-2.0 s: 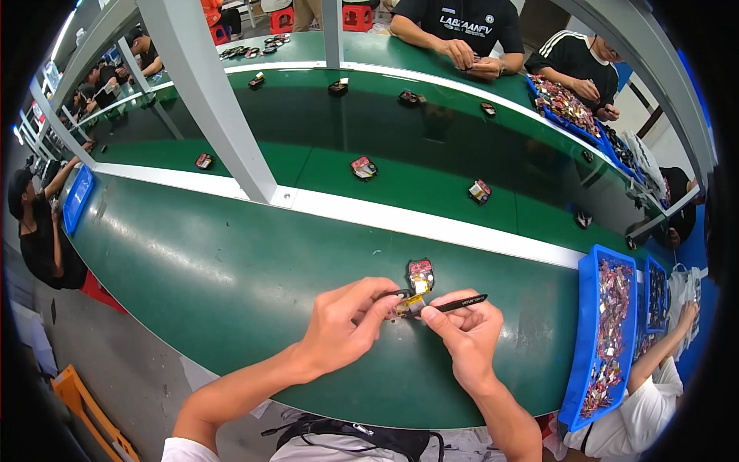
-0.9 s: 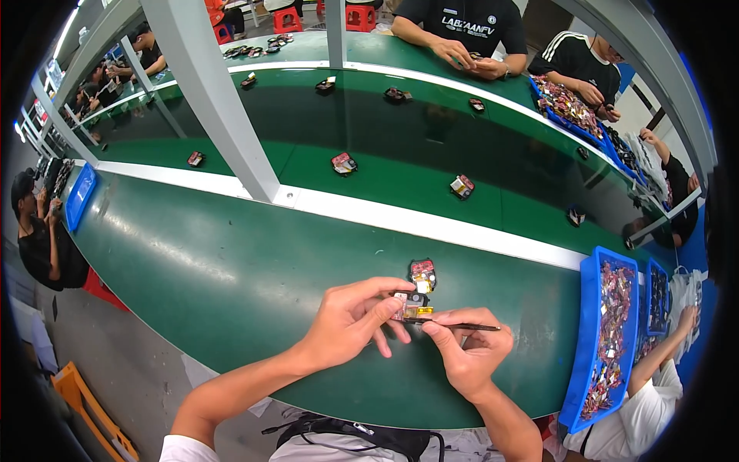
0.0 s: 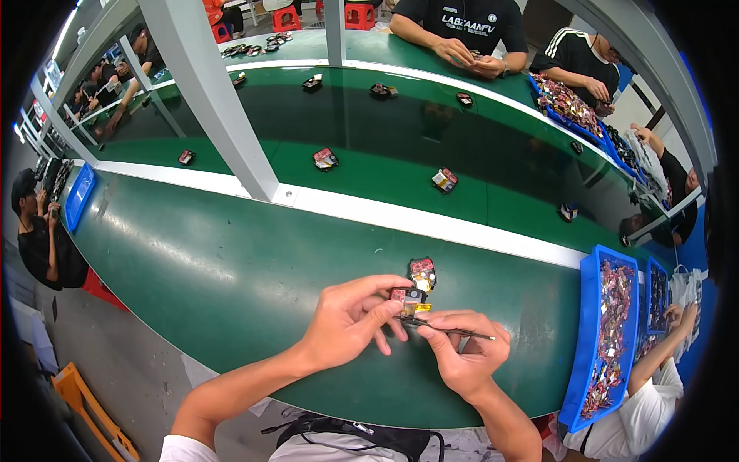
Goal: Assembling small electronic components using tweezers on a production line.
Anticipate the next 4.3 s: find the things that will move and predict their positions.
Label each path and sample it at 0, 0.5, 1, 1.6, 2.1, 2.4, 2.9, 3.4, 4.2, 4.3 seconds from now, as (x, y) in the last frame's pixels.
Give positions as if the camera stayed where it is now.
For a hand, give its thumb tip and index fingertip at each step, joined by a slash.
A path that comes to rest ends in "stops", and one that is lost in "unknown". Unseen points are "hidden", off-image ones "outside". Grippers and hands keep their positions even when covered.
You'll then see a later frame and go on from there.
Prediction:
black tweezers: (455, 331) (454, 340) (453, 360) (477, 340) (466, 341) (458, 344) (462, 343) (462, 336) (479, 320) (479, 320)
small black module with circuit board and battery: (410, 304) (426, 312) (432, 321) (401, 170) (359, 167) stops
small black module with circuit board and battery: (445, 179) (445, 179) (445, 179) (445, 179) (445, 179) (445, 179) (434, 182) (423, 263) (445, 315) (446, 315)
left hand: (396, 303)/(408, 282) (413, 308)/(420, 289) (419, 315)/(423, 302) (387, 165)/(385, 162) (427, 189)/(410, 169) (402, 176)/(396, 169) (422, 171)/(409, 177) (409, 239)/(406, 238) (429, 298)/(428, 292) (430, 299)/(429, 293)
right hand: (423, 325)/(436, 322) (434, 336)/(431, 335) (438, 342)/(431, 345) (458, 329)/(473, 328) (450, 330)/(459, 331) (445, 334)/(454, 336) (448, 336)/(458, 337) (443, 338)/(456, 334) (457, 322)/(467, 314) (456, 321)/(467, 314)

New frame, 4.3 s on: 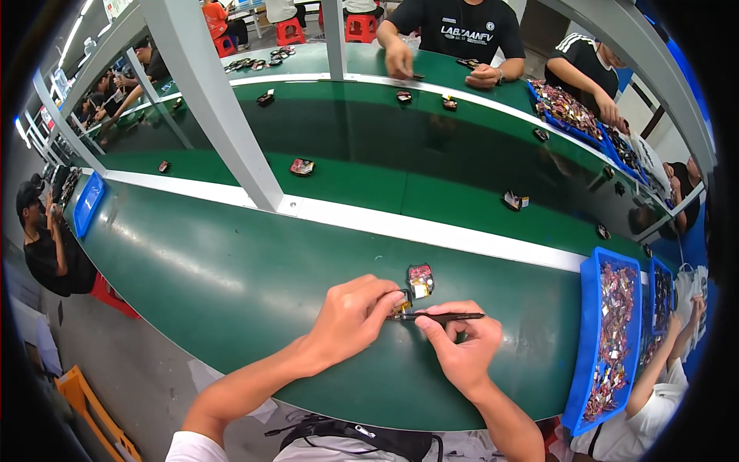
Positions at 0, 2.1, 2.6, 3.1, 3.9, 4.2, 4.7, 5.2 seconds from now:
black tweezers: (445, 316) (454, 323) (454, 326) (454, 323) (453, 331) (447, 342) (435, 358) (441, 329)
small black module with circuit board and battery: (400, 306) (417, 313) (418, 316) (423, 309) (425, 312) (432, 317) (442, 324) (351, 171)
left hand: (395, 294)/(395, 289) (405, 301)/(413, 297) (408, 304)/(415, 295) (407, 303)/(413, 289) (407, 304)/(414, 291) (411, 314)/(418, 294) (406, 309)/(408, 298) (327, 157)/(317, 147)
right hand: (422, 317)/(432, 309) (429, 321)/(437, 318) (428, 324)/(436, 322) (428, 320)/(438, 315) (428, 327)/(435, 325) (429, 331)/(429, 336) (426, 344)/(414, 341) (424, 318)/(435, 318)

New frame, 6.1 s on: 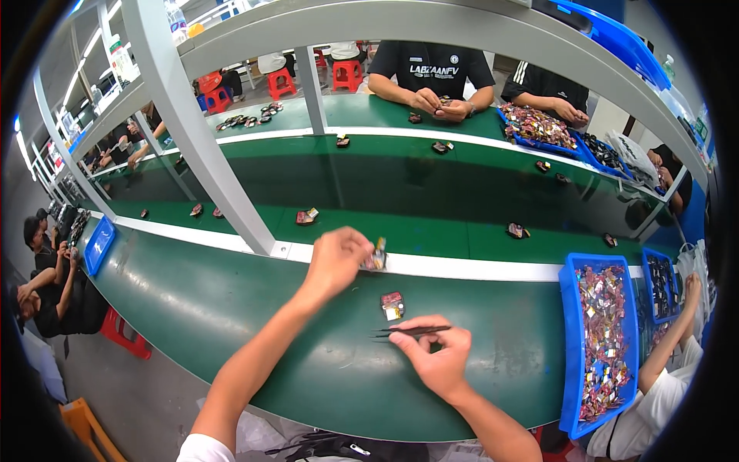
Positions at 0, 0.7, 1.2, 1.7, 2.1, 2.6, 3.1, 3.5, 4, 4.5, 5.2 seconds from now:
black tweezers: (413, 330) (427, 325) (433, 317) (434, 324) (432, 334) (432, 335) (430, 336) (430, 334) (422, 345) (413, 365) (399, 350)
small black module with circuit board and battery: (374, 256) (373, 313) (381, 313) (384, 315) (385, 314) (385, 312) (384, 312) (383, 314) (387, 316) (386, 326) (326, 213)
left hand: (367, 244)/(364, 246) (379, 314)/(380, 308) (384, 316)/(385, 309) (380, 313)/(387, 306) (381, 313)/(389, 305) (383, 317)/(390, 300) (381, 317)/(388, 300) (379, 316)/(386, 301) (384, 319)/(391, 303) (384, 324)/(385, 311) (318, 190)/(305, 190)
right hand: (396, 335)/(403, 329) (407, 327)/(414, 323) (414, 321)/(420, 315) (411, 329)/(418, 323) (408, 330)/(416, 328) (409, 330)/(416, 328) (406, 332)/(413, 330) (406, 331)/(416, 325) (403, 337)/(406, 340) (407, 352)/(393, 348) (386, 341)/(392, 341)

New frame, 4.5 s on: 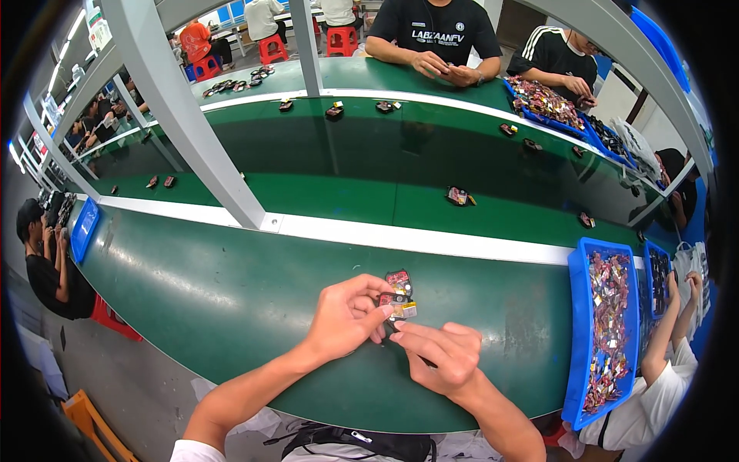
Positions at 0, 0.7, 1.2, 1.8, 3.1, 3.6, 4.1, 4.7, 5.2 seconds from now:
black tweezers: (423, 353) (408, 337) (403, 338) (407, 337) (436, 314) (444, 303) (448, 308) (451, 322) (451, 324)
small black module with circuit board and battery: (396, 312) (326, 181) (302, 182) stops
small black module with circuit board and battery: (460, 196) (460, 196) (456, 197) (450, 233) (392, 313) (396, 309) (399, 307) (397, 313) (399, 313)
left hand: (390, 307)/(391, 292) (316, 156)/(301, 156) (430, 189)/(411, 185) (403, 215)/(403, 216) (390, 299)/(387, 293) (390, 299)/(389, 289) (392, 298)/(398, 285) (389, 299)/(403, 292) (388, 296)/(403, 292)
right hand: (415, 338)/(402, 335) (393, 326)/(401, 328) (390, 330)/(396, 328) (393, 330)/(399, 329) (415, 315)/(424, 307) (423, 310)/(426, 303) (423, 313)/(432, 307) (422, 318)/(430, 318) (421, 320)/(431, 319)

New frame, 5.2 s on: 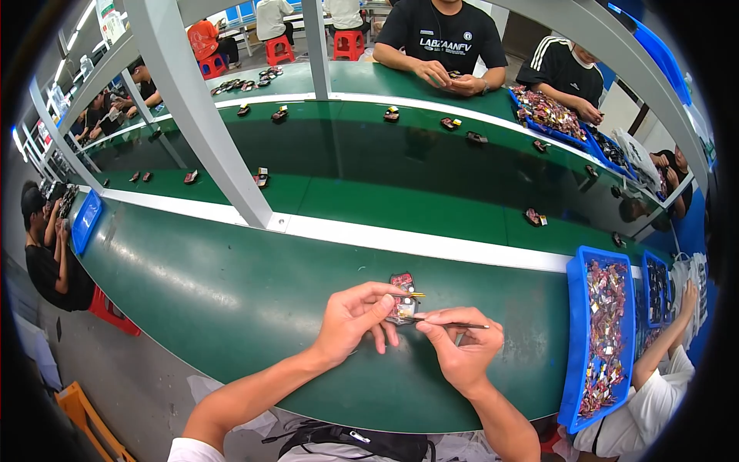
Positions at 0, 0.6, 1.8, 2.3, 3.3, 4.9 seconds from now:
black tweezers: (450, 325) (449, 335) (448, 323) (449, 324) (443, 332) (458, 304)
right hand: (421, 320)/(431, 320) (420, 325)/(431, 328) (420, 323)/(431, 318) (421, 323)/(433, 318) (419, 327)/(426, 328) (434, 309)/(442, 303)

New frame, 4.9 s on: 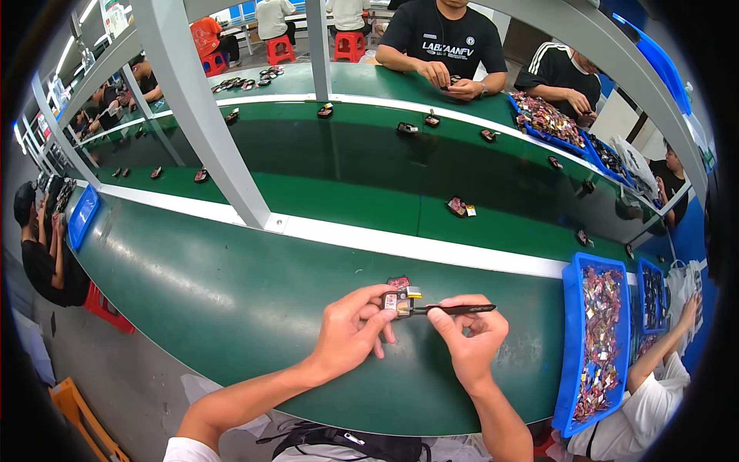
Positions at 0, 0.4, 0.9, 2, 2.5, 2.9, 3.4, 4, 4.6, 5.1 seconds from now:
black tweezers: (455, 308) (450, 308) (448, 305) (434, 333) (420, 338) (422, 323) (417, 325) (441, 304) (440, 310) (446, 306)
small black module with circuit board and battery: (398, 303) (402, 306) (402, 310) (397, 311) (393, 315) (334, 192) (316, 188) stops
small black module with circuit board and battery: (460, 207) (460, 207) (460, 207) (460, 207) (460, 207) (460, 207) (438, 205) (452, 284) (403, 305) (407, 308)
left hand: (391, 313)/(395, 288) (396, 321)/(400, 293) (393, 317)/(397, 296) (390, 311)/(397, 299) (385, 311)/(387, 303) (334, 191)/(325, 190) (389, 188)/(380, 188) (374, 248)/(375, 238) (387, 302)/(388, 287) (389, 308)/(391, 290)
right hand: (431, 313)/(439, 307) (431, 311)/(438, 304) (429, 309)/(436, 301) (409, 328)/(416, 326) (403, 332)/(406, 334) (405, 320)/(415, 315) (402, 324)/(410, 321) (421, 308)/(429, 302) stops

